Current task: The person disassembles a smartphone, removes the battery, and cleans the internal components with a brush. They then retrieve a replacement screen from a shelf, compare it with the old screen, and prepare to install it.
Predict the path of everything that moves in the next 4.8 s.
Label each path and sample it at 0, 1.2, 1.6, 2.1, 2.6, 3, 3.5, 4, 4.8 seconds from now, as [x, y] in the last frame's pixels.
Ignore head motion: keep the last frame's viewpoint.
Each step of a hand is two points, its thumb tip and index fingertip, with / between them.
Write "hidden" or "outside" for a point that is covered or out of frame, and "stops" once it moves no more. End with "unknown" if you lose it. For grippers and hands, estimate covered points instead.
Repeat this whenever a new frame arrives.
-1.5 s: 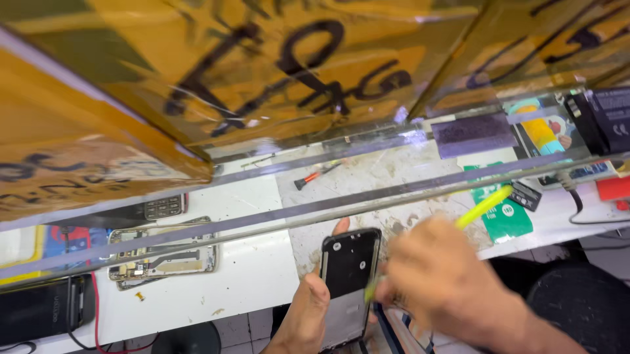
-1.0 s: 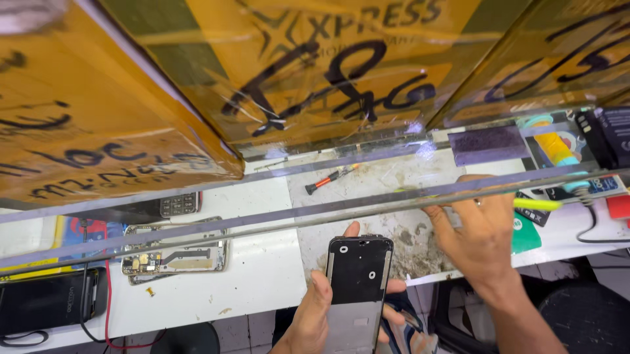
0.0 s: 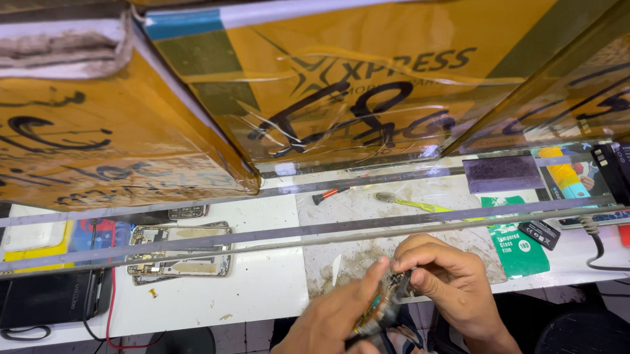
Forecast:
black smartphone chassis with battery: [382, 307] [384, 261] [377, 258] [373, 264] [363, 252] [358, 258] [357, 260] [368, 254] [369, 255]
left hand: [378, 348]/[375, 250] [385, 276]/[371, 238] [372, 260]/[365, 245] [352, 270]/[365, 252] [331, 255]/[349, 237] [332, 262]/[344, 242] [342, 265]/[347, 242] [343, 259]/[347, 237] [347, 268]/[349, 237]
right hand: [413, 272]/[398, 263] [418, 255]/[415, 236] [406, 261]/[403, 239] [404, 262]/[397, 234] [339, 261]/[370, 249] [357, 261]/[364, 254] [365, 257]/[386, 247] [390, 245]/[397, 220] [401, 243]/[399, 219]

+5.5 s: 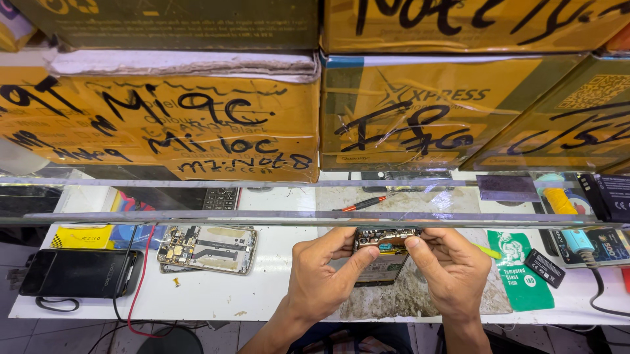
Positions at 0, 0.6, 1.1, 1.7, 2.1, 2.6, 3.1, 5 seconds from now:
black smartphone chassis with battery: [382, 256] [379, 276] [385, 271] [377, 248] [380, 259] [377, 268] [402, 258] [382, 273]
left hand: [374, 251]/[374, 231] [369, 250]/[371, 237] [370, 264]/[377, 236] [362, 249]/[358, 222] [371, 259]/[361, 227] [378, 255]/[365, 221] [340, 256]/[355, 244] [342, 257]/[329, 231]
right hand: [413, 242]/[416, 225] [407, 244]/[405, 229] [415, 239]/[414, 222] [384, 284]/[419, 232] [403, 274]/[404, 244] [400, 286]/[407, 257] [422, 276]/[415, 268] [426, 255]/[433, 243]

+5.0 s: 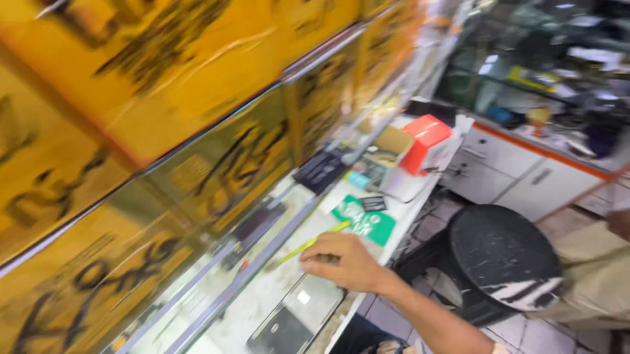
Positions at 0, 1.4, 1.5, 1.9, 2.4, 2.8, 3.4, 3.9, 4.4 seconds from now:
black smartphone chassis with battery: [297, 317] [329, 309] [327, 310] [324, 294] [321, 301] [337, 295] [341, 292] stops
left hand: [261, 340]/[236, 330] outside/[277, 347] outside/[276, 347] [281, 353]/[269, 335] [323, 327]/[309, 317] [334, 312]/[320, 302] [337, 310]/[325, 296] stops
right hand: [306, 273]/[303, 259] [354, 289]/[356, 254] [354, 289]/[356, 255] [349, 269]/[349, 244] [332, 307]/[328, 292] [349, 291]/[352, 278] [358, 282]/[359, 271] stops

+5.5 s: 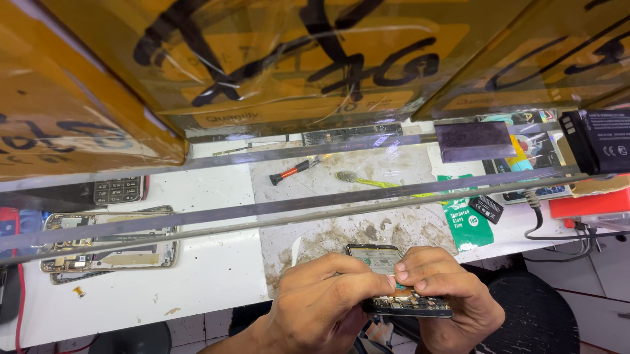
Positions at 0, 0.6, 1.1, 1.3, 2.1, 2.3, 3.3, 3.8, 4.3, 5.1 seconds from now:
black smartphone chassis with battery: [394, 282] [429, 274] [424, 276] [424, 278] [433, 278] [433, 275] [371, 275] [374, 277] [352, 263] [317, 264]
left hand: [363, 294]/[383, 283] [368, 273]/[375, 242] [360, 273]/[365, 259] [359, 275]/[368, 259] [363, 294]/[367, 277] [357, 293]/[366, 276] [370, 293]/[372, 276] [376, 294]/[375, 273] [328, 273]/[306, 226] [286, 255]/[281, 233]
right hand: [399, 286]/[420, 278] [480, 273]/[486, 260] [482, 277]/[487, 261] [486, 283]/[488, 266] [480, 282]/[484, 264] [474, 274]/[479, 256] [380, 253]/[381, 230] [378, 256]/[381, 229] [391, 220]/[392, 204] [272, 135]/[274, 109]

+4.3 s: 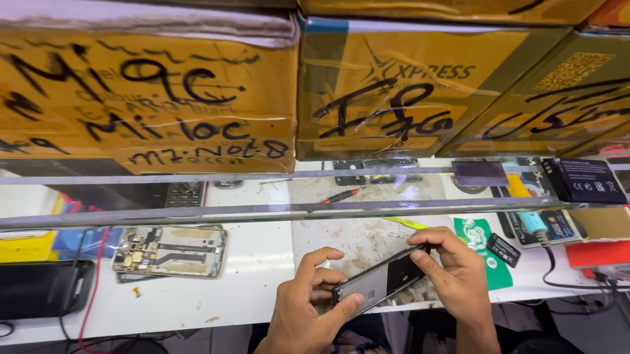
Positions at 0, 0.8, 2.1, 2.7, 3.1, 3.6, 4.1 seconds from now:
black smartphone chassis with battery: [382, 281] [355, 273] [372, 260] stops
phone screen with orange flex cable: hidden hidden [346, 263] [344, 273] [345, 281] stops
left hand: [356, 295]/[337, 251] [319, 276]/[315, 255] [334, 292]/[333, 273] [329, 296]/[330, 273] [327, 304]/[326, 283] [326, 287]/[322, 281] [323, 293]/[323, 279]
right hand: [414, 254]/[415, 239] [310, 172]/[313, 151] [368, 260]/[366, 253] [361, 263]/[370, 232] [393, 239]/[390, 214] [366, 267]/[367, 243] [363, 268]/[363, 247]

